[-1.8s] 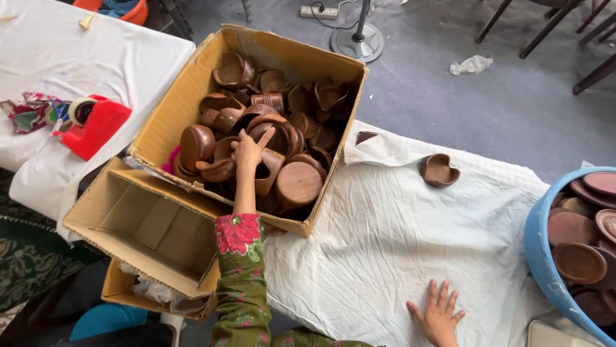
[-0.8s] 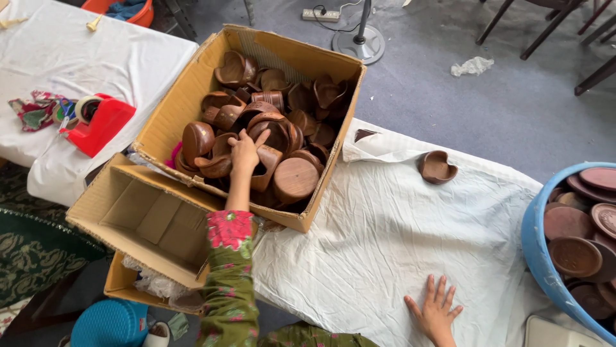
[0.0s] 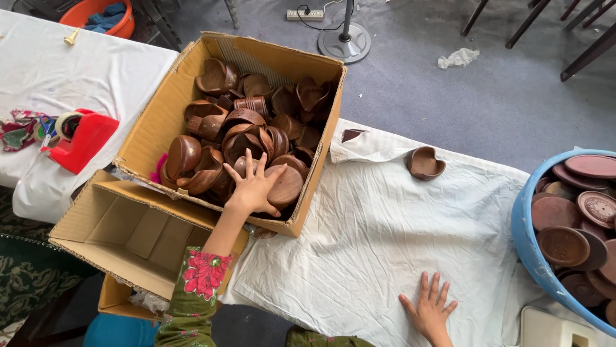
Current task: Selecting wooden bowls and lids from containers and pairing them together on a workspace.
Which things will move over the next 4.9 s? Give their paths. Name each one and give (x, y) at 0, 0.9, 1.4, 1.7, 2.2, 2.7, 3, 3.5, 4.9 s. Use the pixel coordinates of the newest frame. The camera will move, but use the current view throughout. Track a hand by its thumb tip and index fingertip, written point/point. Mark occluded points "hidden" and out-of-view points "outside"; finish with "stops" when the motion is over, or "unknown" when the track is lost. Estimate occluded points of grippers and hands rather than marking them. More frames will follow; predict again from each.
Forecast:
large round wooden bowl: (283, 186) (249, 156) hidden hidden hidden (221, 160) stops
left hand: (277, 217)/(285, 164) (275, 147)/(268, 139) (282, 170)/(292, 141) (267, 123)/(254, 98) (241, 137)/(213, 141) (365, 117)/(354, 106) (367, 208)/(365, 190) (383, 301)/(388, 276) (408, 330)/(418, 319)
right hand: (400, 298)/(426, 272) (399, 299)/(426, 274) (399, 297)/(425, 273) (400, 297)/(425, 272) (400, 298)/(426, 272) (402, 296)/(430, 273) (400, 300)/(426, 273) (398, 314)/(422, 287) outside

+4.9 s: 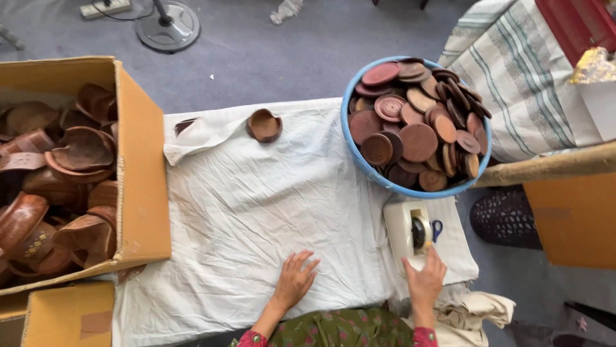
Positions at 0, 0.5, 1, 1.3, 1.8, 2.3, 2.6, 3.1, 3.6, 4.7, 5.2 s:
small notched wooden bowl: (264, 125) (264, 125) (264, 125) (264, 125) (264, 125) (264, 125) (264, 125) (264, 125) (241, 115) (210, 130) (210, 130)
white tape dispenser: (409, 231) (415, 235) (418, 221) stops
left hand: (315, 273)/(318, 259) (319, 275)/(317, 251) (261, 257)/(263, 240) (202, 266)/(212, 247) (241, 259)/(221, 242) (236, 263)/(211, 248) (226, 230)/(211, 214) (216, 157)/(204, 141) (212, 134)/(199, 117) (191, 144)/(197, 137) (43, 250)/(50, 248)
right hand: (401, 259)/(431, 247) (408, 261)/(449, 244) (356, 248)/(342, 225) (357, 208)/(349, 196) (296, 230)/(314, 205) (280, 225)/(293, 199) (285, 204)/(293, 176) (281, 145)/(267, 130) (254, 134)/(253, 127) (224, 172)/(215, 146) (266, 217)/(268, 190)

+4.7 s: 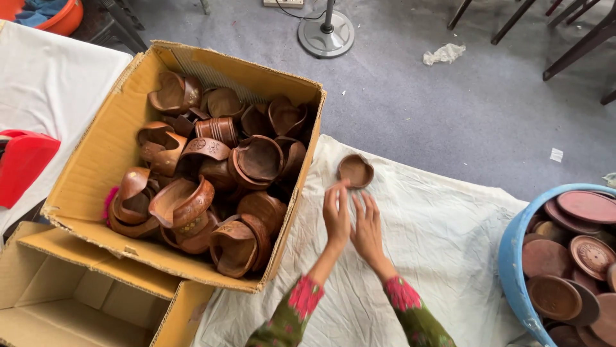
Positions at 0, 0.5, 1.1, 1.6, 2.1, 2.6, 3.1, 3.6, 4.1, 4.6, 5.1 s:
large round wooden bowl: (182, 203) (182, 203) (196, 189) (381, 304) (396, 308) (398, 321) (395, 297) stops
left hand: (343, 191)/(348, 184) (214, 270)/(216, 265) (218, 211)/(201, 194) (374, 341)/(376, 322) (359, 329)/(357, 299) (361, 296)/(390, 296) (344, 287)/(350, 284) (281, 308)/(287, 275) (277, 205)/(277, 185) (257, 166)/(249, 143) (265, 254)/(266, 221)
right hand: (349, 221)/(356, 196) (373, 289)/(389, 265) (412, 313)/(422, 289) (411, 305)/(389, 285) (437, 310)/(417, 289) (422, 315)/(417, 291) (419, 299)/(419, 275) (383, 291)/(404, 271) (364, 305)/(388, 274) stops

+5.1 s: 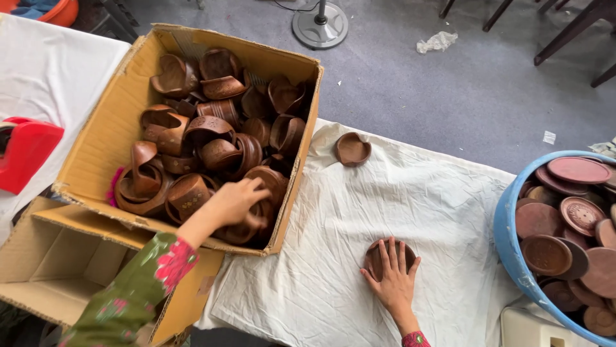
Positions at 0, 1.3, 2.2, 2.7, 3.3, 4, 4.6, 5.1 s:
left hand: (265, 223)/(265, 193) (325, 172)/(299, 140) (399, 299)/(398, 264) (249, 209)/(257, 184) (225, 125)/(210, 107) (176, 149)/(183, 118) (384, 276)/(393, 242) (399, 295)/(403, 269)
right hand: (362, 270)/(383, 240) (369, 267)/(389, 237) (392, 300)/(398, 266) (401, 303)/(402, 280) (397, 293)/(401, 275) (388, 296)/(392, 278) (437, 306)/(442, 286) (522, 274)/(533, 239)

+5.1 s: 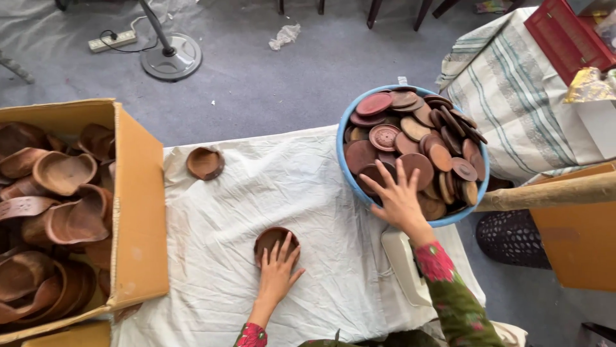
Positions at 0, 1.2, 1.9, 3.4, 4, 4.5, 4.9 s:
large round wooden bowl: (276, 248) (276, 248) (276, 248) (276, 248) (305, 280) (278, 257) (270, 263)
left hand: (304, 269)/(298, 245) (302, 269)/(298, 249) (300, 268)/(298, 249) (294, 267)/(290, 261) (283, 267)/(298, 277) (245, 275)/(250, 263) (292, 286)/(286, 268)
right hand: (372, 203)/(364, 172) (406, 171)/(387, 146) (363, 189)/(346, 147) (376, 159)/(378, 145) (316, 262)/(314, 238) (271, 282)/(285, 275) (311, 279)/(313, 267)

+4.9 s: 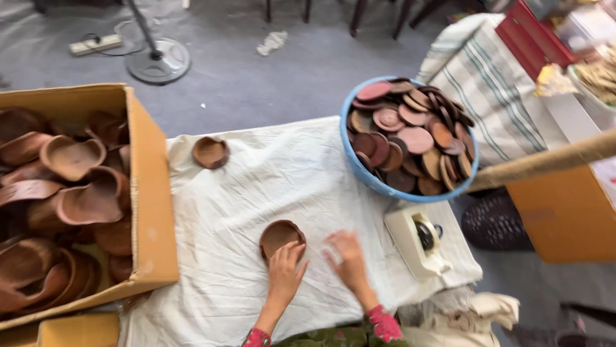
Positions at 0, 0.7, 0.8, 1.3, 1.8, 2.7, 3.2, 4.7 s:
large round wooden bowl: (282, 242) (282, 242) (282, 242) (282, 242) (282, 242) (288, 235) stops
white tape dispenser: (417, 238) (432, 250) (445, 261) (437, 242) (413, 236) stops
small empty cardboard box: (67, 332) (67, 332) (67, 332) (67, 332) (67, 332) (67, 332) outside outside
left hand: (307, 261)/(301, 244) (314, 270)/(315, 251) (313, 270)/(315, 252) (313, 270)/(314, 253) (306, 271)/(308, 250) (251, 253)/(239, 244) outside (297, 297)/(287, 256)
right hand: (326, 253)/(328, 240) (430, 272)/(459, 255) (443, 284)/(470, 270) (434, 265)/(463, 257) (437, 224)/(467, 212) (287, 253)/(298, 238) (286, 260)/(291, 252) (292, 257)/(291, 250)

